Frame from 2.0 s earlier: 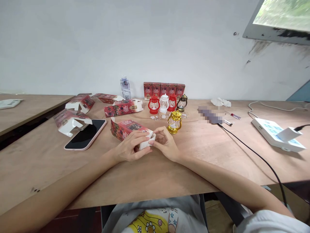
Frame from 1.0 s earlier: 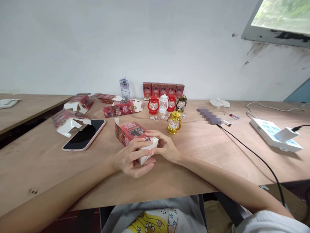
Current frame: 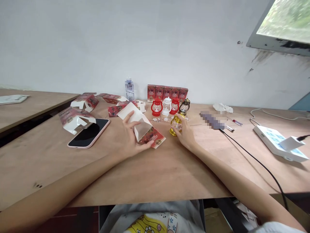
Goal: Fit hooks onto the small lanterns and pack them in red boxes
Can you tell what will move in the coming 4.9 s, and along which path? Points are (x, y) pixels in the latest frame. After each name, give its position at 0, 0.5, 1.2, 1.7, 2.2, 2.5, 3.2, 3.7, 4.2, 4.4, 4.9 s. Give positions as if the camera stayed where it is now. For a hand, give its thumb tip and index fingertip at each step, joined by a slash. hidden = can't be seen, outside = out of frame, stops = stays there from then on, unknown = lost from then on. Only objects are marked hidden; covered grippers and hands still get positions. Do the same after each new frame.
red cardboard lantern box: (147, 131) (163, 134) (161, 135) (163, 133) (164, 137) (163, 139) (161, 134) (157, 75) (151, 92) stops
shiny gold lantern: (177, 125) (184, 102) (167, 114) (165, 126) hidden hidden hidden hidden hidden hidden hidden
small red lantern: (157, 107) (157, 107) (157, 107) (157, 107) (157, 107) (157, 107) (157, 107) (157, 107) (157, 107) (157, 107) (151, 111)
left hand: (155, 141)/(144, 124) (164, 141)/(167, 117) (163, 135)/(155, 116) (161, 137)/(160, 118) (160, 139)/(161, 123) (160, 138)/(157, 120) (161, 142)/(156, 123) (145, 125)/(143, 121) (146, 130)/(147, 128) (147, 129)/(147, 127) (153, 126)/(147, 117)
right hand: (173, 127)/(175, 115) (202, 92)/(198, 72) (163, 122)/(167, 106) (168, 114)/(163, 119) (166, 122)/(163, 102) (162, 123)/(152, 121) (162, 136)/(152, 124) (158, 83)/(159, 65) (153, 94)/(152, 86) (150, 94)/(152, 90) (161, 106)/(158, 110)

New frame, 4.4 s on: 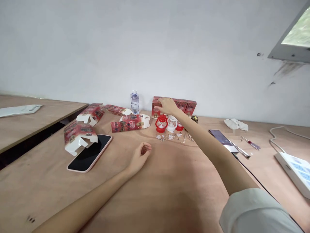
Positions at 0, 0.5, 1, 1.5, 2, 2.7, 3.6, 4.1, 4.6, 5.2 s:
small red lantern: (161, 124) (155, 129) (142, 141) (143, 141) (145, 142) (148, 147) (151, 150) (153, 152) (151, 154) (148, 147)
left hand: (150, 150)/(150, 148) (156, 150)/(151, 137) (150, 147)/(142, 137) (148, 146)/(144, 135) (149, 147)/(146, 138) (153, 151)/(151, 143) (154, 154)/(152, 144) (154, 158)/(157, 146) (150, 160)/(153, 148) (149, 154)/(149, 143)
right hand: (156, 109)/(158, 104) (166, 126)/(163, 129) (165, 141)/(161, 134) (161, 143)/(156, 137) (158, 154)/(155, 149) (161, 154)/(156, 153) (166, 148)/(164, 148) (162, 158)/(158, 160) (162, 157)/(157, 161) (164, 154)/(161, 153)

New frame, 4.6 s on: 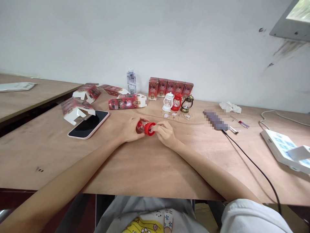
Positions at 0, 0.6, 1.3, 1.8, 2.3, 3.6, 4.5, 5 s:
small red lantern: (146, 128) (143, 121) (144, 124) (145, 128) (144, 122) (145, 125) (145, 128) (143, 124)
left hand: (144, 132)/(148, 122) (143, 126)/(144, 117) (144, 129)/(147, 120) (145, 132)/(149, 123) (144, 128)/(143, 118) (146, 129)/(147, 120) (144, 131)/(148, 123) (144, 128)/(146, 120)
right hand: (156, 128)/(151, 132) (158, 129)/(155, 129) (157, 125)/(156, 126) (154, 128)/(151, 130) (161, 122)/(157, 121) (156, 128)/(155, 130) (155, 128)/(152, 130) (154, 129)/(148, 124)

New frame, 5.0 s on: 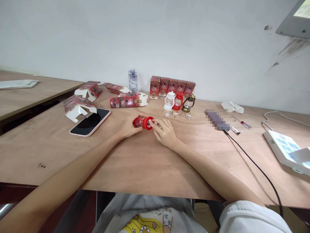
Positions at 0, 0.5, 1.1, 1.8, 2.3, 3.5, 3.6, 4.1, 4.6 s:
small white battery cover: hidden hidden hidden (156, 122) hidden (157, 124) (158, 124) (152, 128) (153, 126)
left hand: (145, 127)/(147, 118) (145, 126)/(146, 117) (148, 128)/(142, 117) (149, 126)/(142, 115) (146, 126)/(143, 110) (147, 127)/(145, 115) (147, 127)/(145, 115) (149, 131)/(149, 117) (150, 131)/(150, 118)
right hand: (155, 128)/(149, 122) (154, 129)/(147, 121) (153, 130)/(146, 120) (160, 125)/(156, 116) (158, 126)/(155, 124) (159, 123)/(155, 123) (159, 122)/(155, 122) (156, 130)/(153, 133) (156, 129)/(152, 132)

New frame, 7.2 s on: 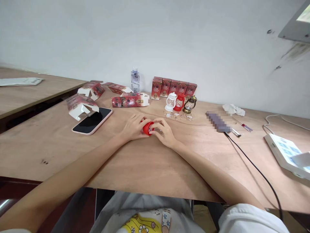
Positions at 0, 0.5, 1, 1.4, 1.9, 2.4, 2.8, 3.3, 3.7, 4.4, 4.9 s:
small red lantern: (147, 127) (147, 128) (146, 127) (146, 126) (145, 122) (146, 123) (150, 128) (150, 128) (151, 128) (149, 122) (148, 122)
left hand: (151, 132)/(150, 122) (152, 132)/(150, 122) (151, 132)/(150, 121) (151, 131)/(150, 121) (146, 126)/(146, 116) (148, 127)/(147, 117) (152, 132)/(152, 122) (153, 132)/(153, 123) (154, 132)/(153, 123) (155, 127)/(150, 118) (155, 127)/(149, 117)
right hand: (150, 132)/(150, 130) (150, 131)/(150, 130) (151, 130)/(149, 130) (151, 130)/(150, 127) (164, 130)/(160, 128) (164, 129)/(159, 127) (159, 129)/(157, 127) (157, 130)/(156, 129) (158, 130)/(157, 128) (154, 133)/(154, 121) (154, 132)/(153, 121)

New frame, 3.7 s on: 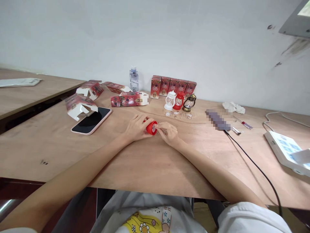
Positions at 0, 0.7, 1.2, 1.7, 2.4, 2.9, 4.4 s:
small red lantern: (150, 127) (148, 121) (148, 121) (148, 122) (150, 125) (151, 128) (135, 112)
left hand: (153, 131)/(153, 121) (154, 126)/(149, 116) (154, 126)/(148, 116) (156, 127)/(150, 116) (154, 129)/(152, 119) (154, 131)/(153, 122) (129, 103)/(125, 108)
right hand: (157, 129)/(156, 127) (153, 132)/(153, 120) (153, 131)/(152, 120) (154, 131)/(152, 120) (159, 126)/(160, 126) (161, 127)/(158, 126) (158, 131)/(154, 131)

